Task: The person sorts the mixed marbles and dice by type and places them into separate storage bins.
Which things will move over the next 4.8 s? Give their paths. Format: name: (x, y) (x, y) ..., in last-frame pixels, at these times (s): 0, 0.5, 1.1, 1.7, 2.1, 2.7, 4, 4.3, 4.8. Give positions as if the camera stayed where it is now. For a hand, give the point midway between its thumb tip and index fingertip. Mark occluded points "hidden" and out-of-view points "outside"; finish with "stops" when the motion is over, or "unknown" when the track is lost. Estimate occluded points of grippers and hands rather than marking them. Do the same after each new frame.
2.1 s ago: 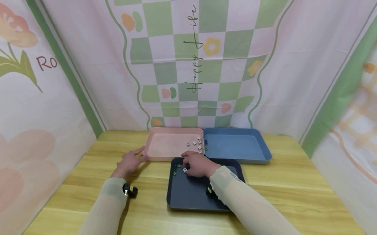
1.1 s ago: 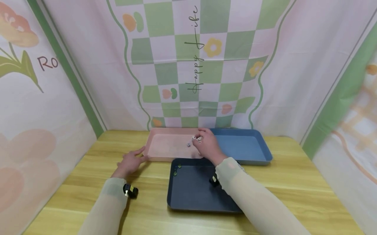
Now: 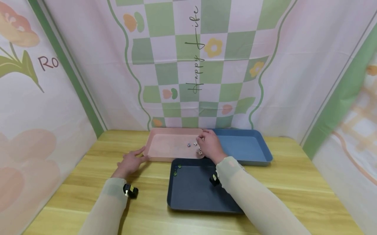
green glass marble: (179, 166) (179, 166) (179, 166) (179, 166) (179, 166) (180, 166) (182, 170) (182, 167) (190, 152)
right hand: (205, 138) (204, 137) (200, 140) (189, 165) (188, 167) (190, 168) (190, 170) (189, 167) (197, 153)

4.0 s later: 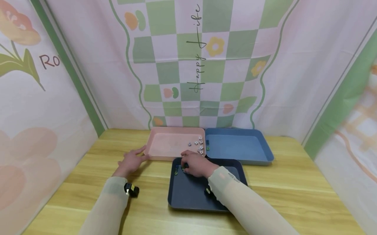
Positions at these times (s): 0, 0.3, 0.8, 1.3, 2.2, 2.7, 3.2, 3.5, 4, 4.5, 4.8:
green glass marble: (183, 170) (183, 167) (191, 152) (210, 135) (209, 142) (208, 147) stops
right hand: (191, 169) (190, 166) (198, 152) (218, 134) (227, 130) (227, 130) (221, 133) (211, 138) (191, 154) (185, 170) (185, 173)

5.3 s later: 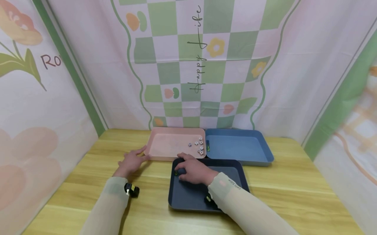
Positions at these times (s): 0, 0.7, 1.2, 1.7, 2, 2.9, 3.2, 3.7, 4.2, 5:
green glass marble: (176, 174) (177, 182) (175, 182) (175, 179) (175, 177) (192, 151) (208, 140) (216, 137) (211, 146) (211, 146)
right hand: (186, 175) (185, 178) (184, 181) (183, 179) (184, 178) (200, 150) (215, 138) (224, 137) (227, 134) (219, 139)

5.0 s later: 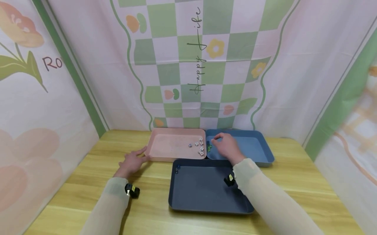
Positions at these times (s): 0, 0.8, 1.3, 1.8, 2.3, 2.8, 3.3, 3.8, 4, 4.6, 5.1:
dark teal glass marble: (177, 172) (177, 172) (177, 172) (177, 172) (177, 174) (177, 172) (188, 152) (213, 137) (218, 135) (219, 146) hidden
right hand: (220, 140) (188, 166) (186, 172) (185, 176) (184, 176) (185, 173) (196, 153) (220, 136) (225, 134) (232, 130) (230, 130)

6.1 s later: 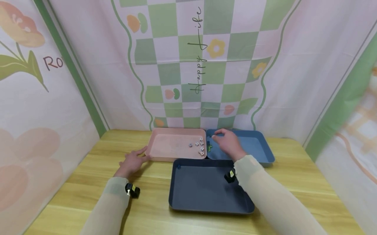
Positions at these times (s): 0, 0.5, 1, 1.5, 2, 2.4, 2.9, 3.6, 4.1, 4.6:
blue glass marble: (178, 166) (178, 166) (178, 166) (178, 166) (178, 166) (179, 168) (177, 170) (181, 162) (203, 143) (224, 137)
right hand: (221, 134) (202, 148) (190, 166) (188, 169) (187, 169) (186, 170) (185, 171) (188, 163) (210, 143) (230, 137)

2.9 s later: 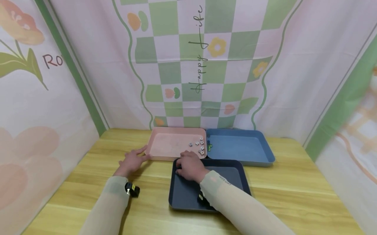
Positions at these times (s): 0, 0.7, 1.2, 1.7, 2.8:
blue glass marble: (177, 169) (181, 161) (203, 142) (224, 137) (216, 141)
right hand: (185, 170) (189, 162) (210, 142) (231, 136) (233, 137)

